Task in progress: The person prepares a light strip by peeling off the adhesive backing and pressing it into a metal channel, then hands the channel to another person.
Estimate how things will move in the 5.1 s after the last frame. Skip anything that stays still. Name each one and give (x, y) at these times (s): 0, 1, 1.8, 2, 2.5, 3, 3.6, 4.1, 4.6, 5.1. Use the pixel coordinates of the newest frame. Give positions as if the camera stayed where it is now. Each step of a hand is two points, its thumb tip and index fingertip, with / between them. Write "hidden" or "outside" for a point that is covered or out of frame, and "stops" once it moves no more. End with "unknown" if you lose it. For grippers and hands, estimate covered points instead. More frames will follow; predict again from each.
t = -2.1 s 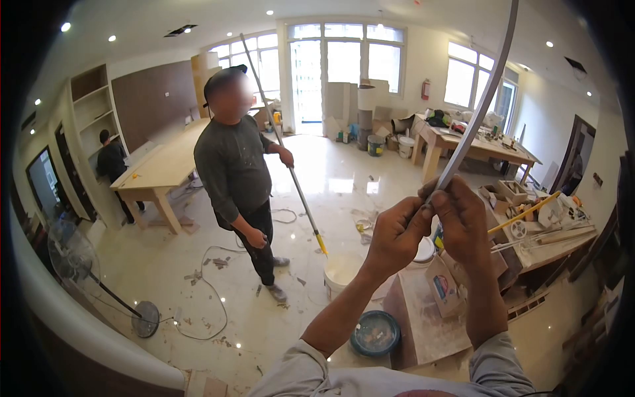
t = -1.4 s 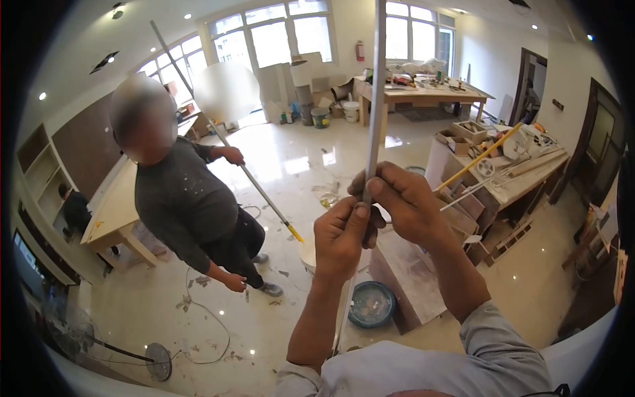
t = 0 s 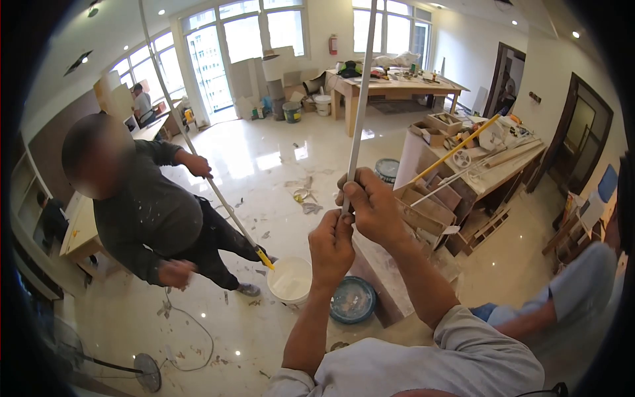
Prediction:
long metal channel with light strip: (347, 198) (347, 186) (345, 194) (343, 197) (346, 205) (356, 208) (367, 215) (383, 212) (393, 209) (400, 219)
left hand: (346, 213)/(351, 216) (339, 221)/(344, 224) (341, 216)/(345, 219) (338, 214)/(345, 220) (344, 217)/(351, 226) (347, 223)/(356, 237) (354, 227)/(365, 243) (371, 234)/(377, 248) (377, 234)/(384, 246) (384, 238)/(390, 250)
right hand: (348, 181)/(343, 183) (344, 176)/(334, 192) (344, 187)/(338, 200) (343, 197)/(336, 204) (349, 202)/(338, 203) (366, 193)/(351, 190) (381, 202)/(372, 194) (391, 211)/(383, 201) (391, 219)/(379, 209) (406, 220)/(391, 213)

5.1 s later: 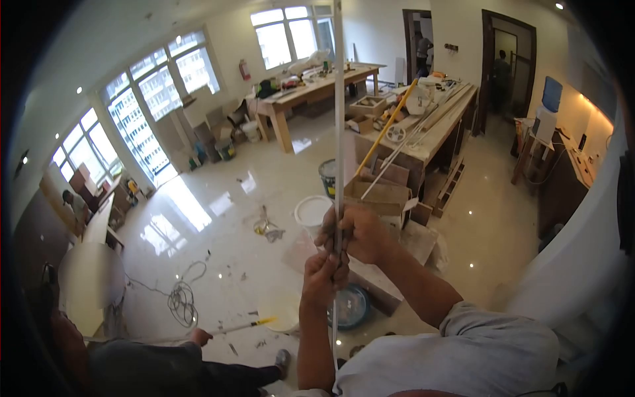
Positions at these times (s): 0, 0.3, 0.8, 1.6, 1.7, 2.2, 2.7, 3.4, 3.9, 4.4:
long metal channel with light strip: (338, 226) (340, 234) (338, 238) (327, 227) (322, 229) (298, 229) (317, 223) (327, 249) (330, 247) (335, 254)
left hand: (331, 249)/(341, 257) (333, 254)/(346, 263) (333, 257)/(345, 264) (325, 250)/(336, 257) (321, 250)/(331, 255) (299, 248)/(310, 252) (315, 245)/(321, 244) (327, 257)/(334, 262) (329, 251)/(335, 258) (335, 260)/(343, 263)
right hand: (342, 226)/(326, 224) (348, 229)/(335, 227) (363, 235)/(345, 215) (327, 230)/(335, 223) (321, 231)/(327, 224) (317, 226)/(320, 224) (312, 219)/(307, 223) (328, 217)/(325, 229) (330, 233)/(327, 245) (336, 227)/(336, 239)

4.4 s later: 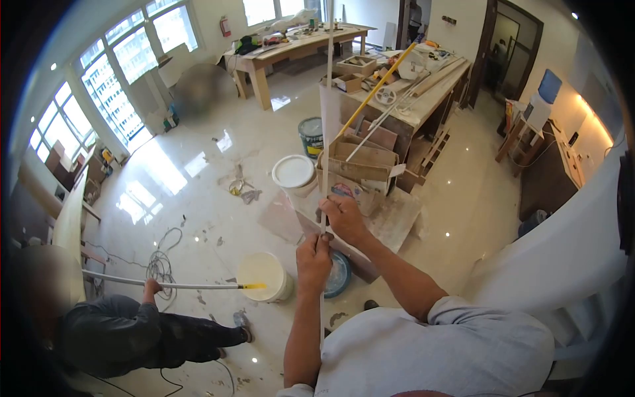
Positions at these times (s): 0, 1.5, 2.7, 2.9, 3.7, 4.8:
long metal channel with light strip: (323, 226) (349, 305) (337, 321) (328, 323) (326, 330) (366, 233)
left hand: (323, 234)/(332, 237) (344, 313)/(344, 315) (333, 328)/(331, 330) (322, 336)/(320, 333) (254, 380)/(250, 376) (366, 244)/(371, 247)
right hand: (325, 196)/(324, 209) (353, 303)/(357, 296) (337, 318)/(346, 312) (336, 316)/(346, 310) (363, 288)/(370, 285) (411, 180)/(413, 178)

